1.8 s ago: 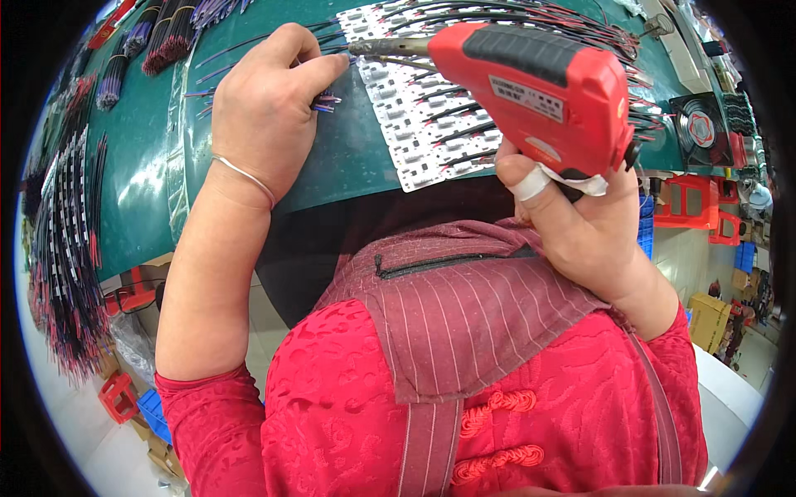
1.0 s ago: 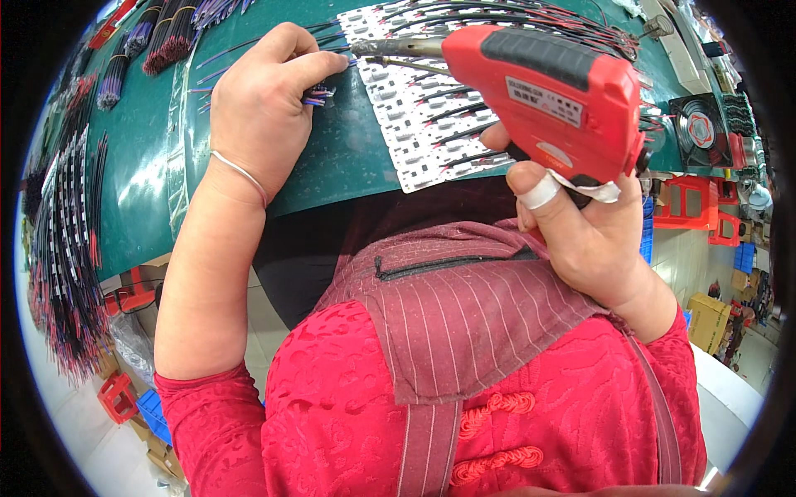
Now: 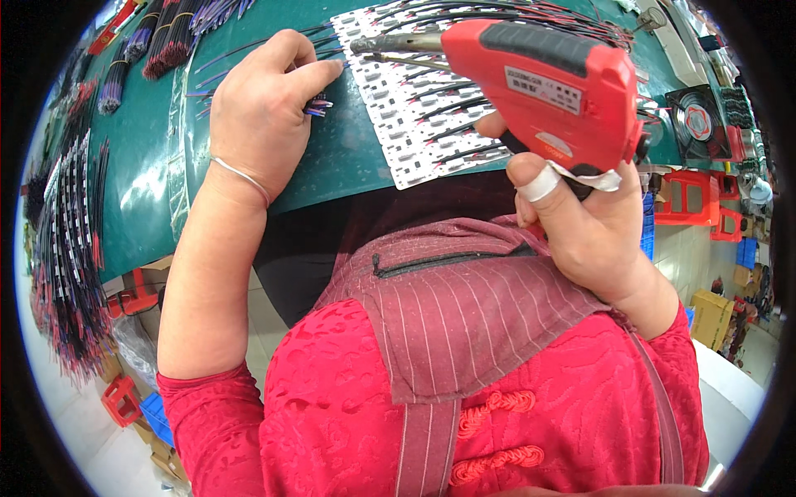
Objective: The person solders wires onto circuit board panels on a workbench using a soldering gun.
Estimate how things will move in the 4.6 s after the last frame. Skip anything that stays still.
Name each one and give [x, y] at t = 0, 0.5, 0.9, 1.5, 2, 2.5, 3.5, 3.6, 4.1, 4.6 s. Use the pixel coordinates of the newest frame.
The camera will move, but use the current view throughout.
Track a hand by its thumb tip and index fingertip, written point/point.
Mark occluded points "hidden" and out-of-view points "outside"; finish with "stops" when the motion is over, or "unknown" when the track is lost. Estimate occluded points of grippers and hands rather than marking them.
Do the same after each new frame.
red soldering gun: [547, 93] [579, 105] [592, 117] [581, 115] [566, 116] [549, 116] [568, 113] [562, 114] [558, 113] [553, 114]
handful of black and blue wires: [312, 107] [286, 134] [325, 126] [317, 117] [326, 132] [325, 134] [325, 130] [325, 130] [311, 115] [309, 109]
left hand: [287, 90]/[335, 64] [286, 91]/[332, 44] [293, 105]/[348, 35] [300, 105]/[331, 75] [308, 108]/[345, 76] [305, 110]/[344, 79] [304, 107]/[344, 77] [305, 107]/[345, 77] [300, 96]/[339, 72] [301, 94]/[336, 74]
right hand: [520, 161]/[509, 126] [535, 176]/[537, 124] [560, 178]/[538, 140] [551, 175]/[532, 138] [537, 185]/[526, 143] [519, 184]/[511, 147] [533, 185]/[523, 150] [532, 184]/[522, 149] [532, 178]/[523, 153] [525, 183]/[515, 157]

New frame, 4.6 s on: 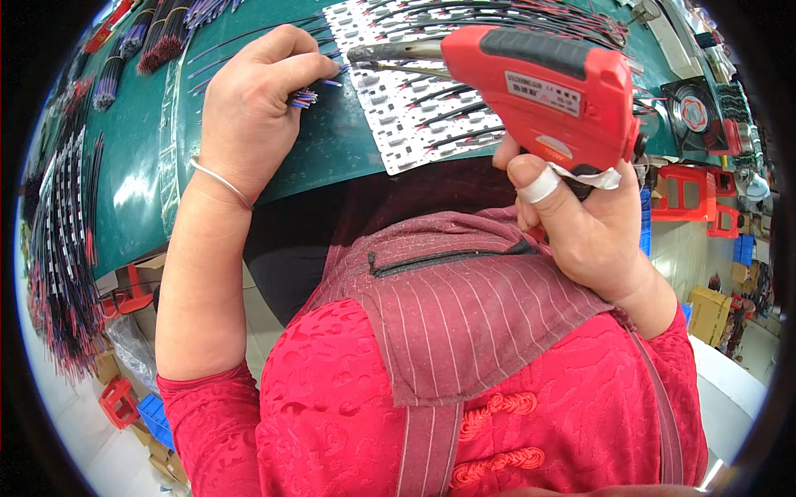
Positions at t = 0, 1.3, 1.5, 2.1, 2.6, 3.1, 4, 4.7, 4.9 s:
red soldering gun: [545, 94] [509, 111] [525, 111] [539, 114] [588, 125] [573, 131] [555, 128] [572, 130] [572, 132]
handful of black and blue wires: [298, 98] [298, 123] [301, 130] [293, 157] [310, 145] [317, 130] [322, 126] [322, 124] [313, 118]
left hand: [291, 84]/[326, 63] [291, 103]/[311, 81] [303, 104]/[320, 83] [268, 123]/[296, 32] [281, 128]/[315, 92] [296, 118]/[333, 85] [299, 112]/[336, 82] [295, 111]/[336, 81] [289, 112]/[333, 81]
right hand: [518, 165]/[506, 139] [480, 185]/[490, 113] [506, 185]/[506, 122] [508, 188]/[513, 125] [545, 204]/[540, 146] [541, 198]/[527, 167] [524, 198]/[517, 175] [542, 193]/[525, 158] [540, 195]/[526, 162]

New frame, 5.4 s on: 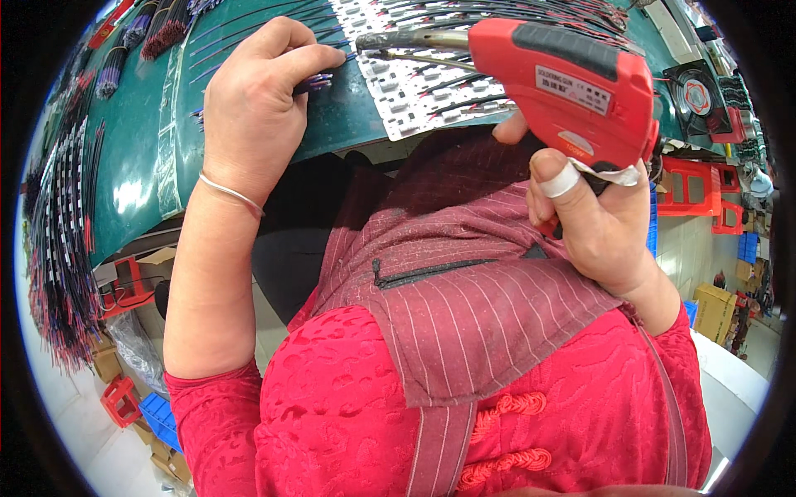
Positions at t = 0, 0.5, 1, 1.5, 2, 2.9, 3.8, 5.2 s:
red soldering gun: [568, 91] [563, 90] [557, 94] [585, 93] [591, 101] [592, 117] [570, 116] [577, 125]
handful of black and blue wires: [310, 83] [311, 85] [311, 85] [312, 87] [290, 117] [329, 108] [335, 107] [325, 94]
left hand: [298, 79]/[334, 57] [287, 82]/[335, 53] [286, 81]/[335, 53] [288, 84]/[335, 54] [308, 85]/[333, 47] [300, 100]/[343, 57] [309, 97]/[350, 65] [298, 94]/[342, 64]
right hand: [537, 157]/[526, 120] [539, 150]/[525, 123] [531, 162]/[526, 136] [554, 155]/[538, 118] [557, 164]/[546, 117] [565, 178]/[544, 145] [535, 186]/[529, 148] [546, 190]/[538, 163]

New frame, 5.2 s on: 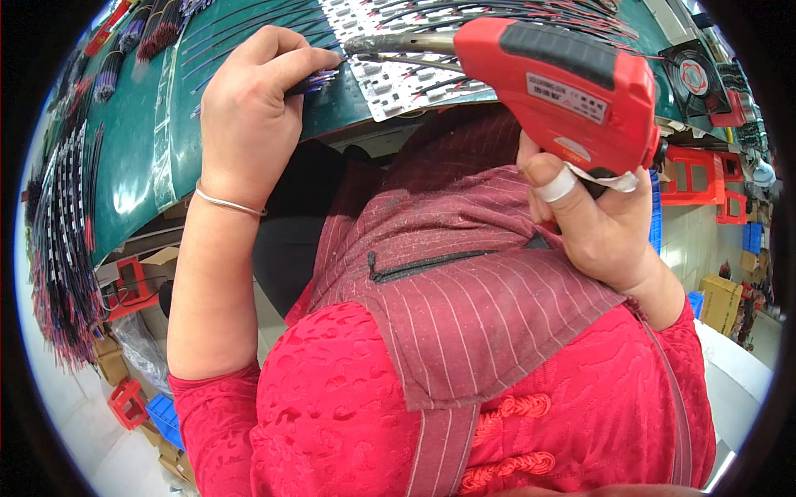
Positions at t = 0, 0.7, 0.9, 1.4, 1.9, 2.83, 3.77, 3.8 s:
red soldering gun: [562, 94] [557, 94] [583, 87] [587, 93] [604, 96] [609, 109] [582, 116] [582, 115]
handful of black and blue wires: [311, 83] [315, 89] [317, 87] [307, 114] [301, 121] [313, 129] [330, 122] [330, 122]
left hand: [286, 85]/[327, 53] [286, 86]/[330, 55] [285, 86]/[331, 54] [279, 96]/[334, 56] [276, 98]/[326, 17] [294, 99]/[350, 26] [295, 111]/[342, 72] [295, 111]/[342, 71]
right hand: [535, 163]/[525, 136] [534, 162]/[525, 133] [545, 162]/[529, 119] [561, 158]/[540, 104] [572, 157]/[560, 112] [578, 175]/[560, 117] [547, 192]/[542, 151] [547, 193]/[541, 153]

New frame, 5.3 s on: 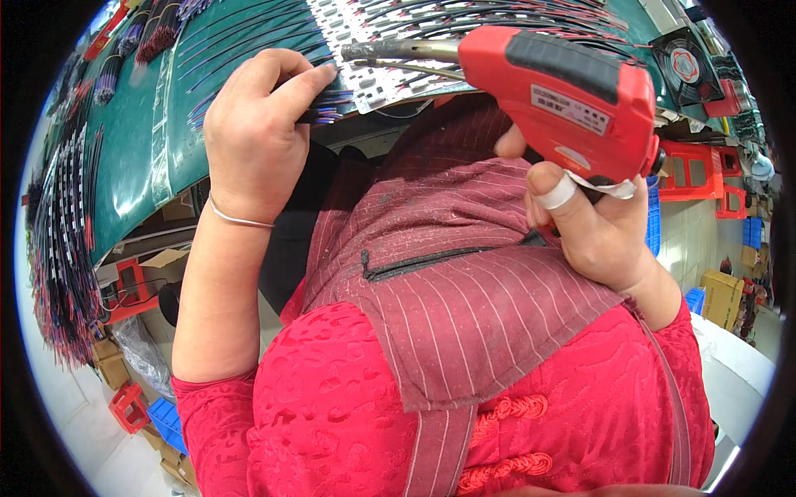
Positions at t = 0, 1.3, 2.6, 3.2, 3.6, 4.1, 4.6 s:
red soldering gun: [565, 102] [574, 99] [585, 123] [564, 123] [557, 132] stops
handful of black and blue wires: [316, 109] [315, 114] [321, 133] [321, 136] [321, 135] [322, 134] [317, 126]
left hand: [292, 98]/[328, 66] [293, 98]/[331, 67] [287, 121]/[331, 81] [303, 121]/[339, 88] [301, 118]/[337, 88] [301, 117]/[339, 88] [295, 113]/[332, 84]
right hand: [529, 182]/[525, 136] [549, 163]/[528, 117] [556, 190]/[541, 160] [529, 194]/[529, 150] [522, 208]/[524, 162] [524, 211]/[530, 148] [527, 214]/[530, 153]

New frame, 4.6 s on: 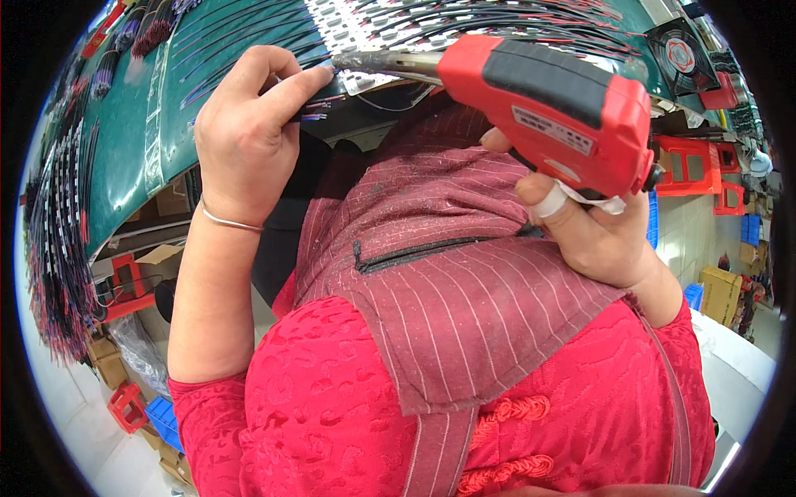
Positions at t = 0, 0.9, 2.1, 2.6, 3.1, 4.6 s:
red soldering gun: [550, 112] [571, 103] [585, 106] [583, 122] [575, 123] [557, 138]
handful of black and blue wires: [307, 111] [304, 104] [290, 139] [308, 136] [318, 135] [319, 132]
left hand: [285, 99]/[321, 69] [286, 95]/[325, 70] [274, 113]/[317, 77] [277, 119]/[324, 77] [288, 118]/[332, 85] [296, 115]/[330, 87]
right hand: [519, 192]/[520, 129] [532, 176]/[522, 130] [563, 172]/[540, 139] [560, 189]/[546, 166] [536, 208]/[536, 157] [526, 214]/[533, 153]

